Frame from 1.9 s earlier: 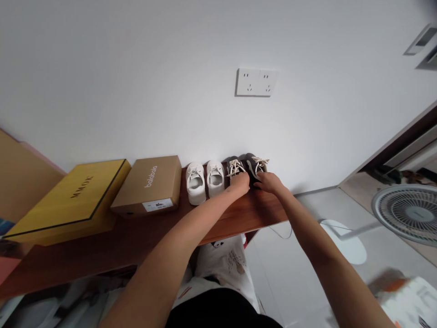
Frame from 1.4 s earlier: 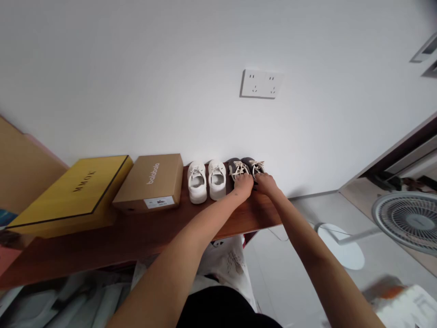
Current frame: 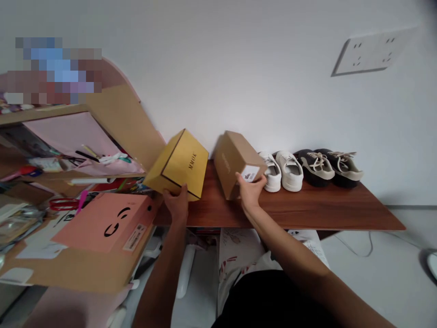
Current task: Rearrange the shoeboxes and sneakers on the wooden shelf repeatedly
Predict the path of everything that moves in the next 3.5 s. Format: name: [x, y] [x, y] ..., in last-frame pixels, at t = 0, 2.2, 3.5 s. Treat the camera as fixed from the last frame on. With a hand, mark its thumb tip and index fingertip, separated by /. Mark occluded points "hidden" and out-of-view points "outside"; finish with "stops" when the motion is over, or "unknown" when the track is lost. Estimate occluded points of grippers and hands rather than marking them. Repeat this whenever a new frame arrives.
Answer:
yellow shoebox: [179, 166] [198, 170] [198, 170]
black and beige sneaker (left shoe): [315, 167] [315, 167] [324, 162]
black and beige sneaker (right shoe): [341, 168] [341, 168] [346, 160]
left hand: [184, 185]/[176, 188] [293, 191]/[282, 178] [338, 173]/[325, 166]
right hand: [238, 174]/[254, 171] [325, 190]/[327, 186] [368, 170]/[364, 171]

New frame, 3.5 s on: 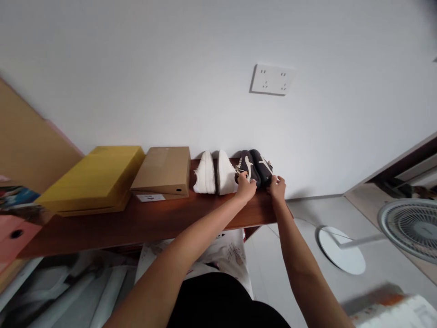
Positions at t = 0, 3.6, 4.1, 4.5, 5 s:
yellow shoebox: [94, 179] [98, 178] [82, 173] [89, 180] [89, 180]
left hand: [254, 180]/[248, 172] [83, 204]/[91, 203] [31, 193]/[35, 185] [48, 196]/[47, 190] [46, 199]/[34, 196]
right hand: [276, 176]/[276, 177] [105, 183]/[120, 168] unknown

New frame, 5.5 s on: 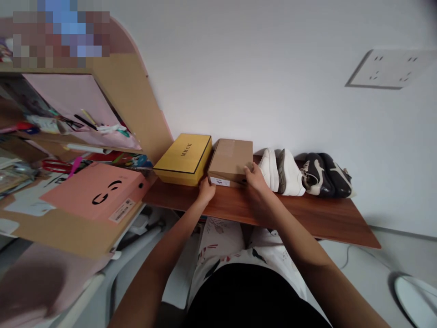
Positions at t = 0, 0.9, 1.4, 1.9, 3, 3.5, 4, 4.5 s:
brown cardboard shoebox: [231, 161] [218, 154] [226, 155] [237, 154] [229, 161] stops
left hand: [216, 185]/[215, 179] [202, 163]/[201, 150] [215, 167]/[217, 153] [215, 178]/[218, 177] [212, 170]/[209, 173] [220, 178]/[209, 173] unknown
right hand: [245, 167]/[246, 162] [232, 173]/[234, 166] unknown

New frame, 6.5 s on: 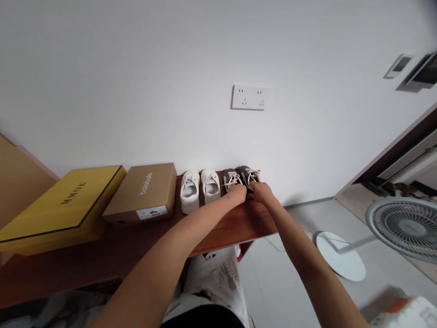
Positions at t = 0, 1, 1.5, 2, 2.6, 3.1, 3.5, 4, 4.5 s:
yellow shoebox: [65, 206] [65, 206] [61, 208] [22, 196] [68, 207] [63, 209] stops
brown cardboard shoebox: [143, 191] [143, 191] [144, 195] [142, 176] [143, 194] stops
left hand: [243, 201]/[244, 195] [127, 235]/[127, 242] [34, 229]/[32, 243] [36, 238]/[6, 247] [80, 249]/[79, 248] [187, 212]/[188, 200] [179, 202]/[182, 201] [246, 198]/[242, 189] [239, 190]/[227, 180]
right hand: [250, 197]/[251, 190] [165, 231]/[169, 230] [145, 204]/[148, 211] [129, 209]/[153, 195] [131, 228]/[129, 220] [205, 200]/[211, 194] [225, 202]/[227, 201] [252, 188]/[257, 186] [259, 194]/[264, 190]

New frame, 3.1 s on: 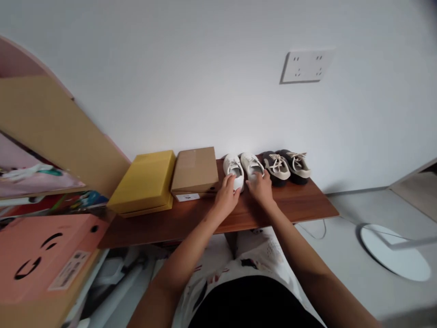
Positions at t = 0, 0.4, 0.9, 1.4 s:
left hand: [237, 189]/[236, 179] [226, 181]/[227, 181] [292, 179]/[286, 171] [285, 171]/[271, 162]
right hand: [251, 181]/[256, 175] [270, 183]/[270, 183] [298, 169]/[303, 169] [307, 176]/[311, 172]

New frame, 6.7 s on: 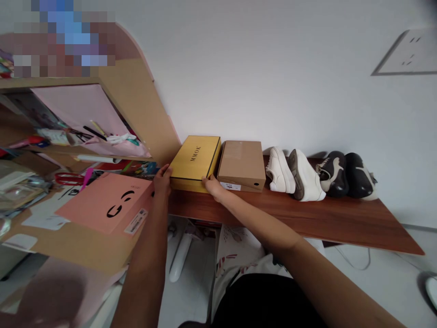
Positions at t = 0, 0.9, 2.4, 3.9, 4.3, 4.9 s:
left hand: [171, 169]/[168, 166] [228, 179]/[221, 173] [237, 179]/[224, 161] [222, 171]/[216, 166] [223, 173]/[216, 168] [225, 175]/[214, 168]
right hand: [201, 177]/[203, 174] [260, 159]/[258, 156] [252, 163]/[244, 164] unknown

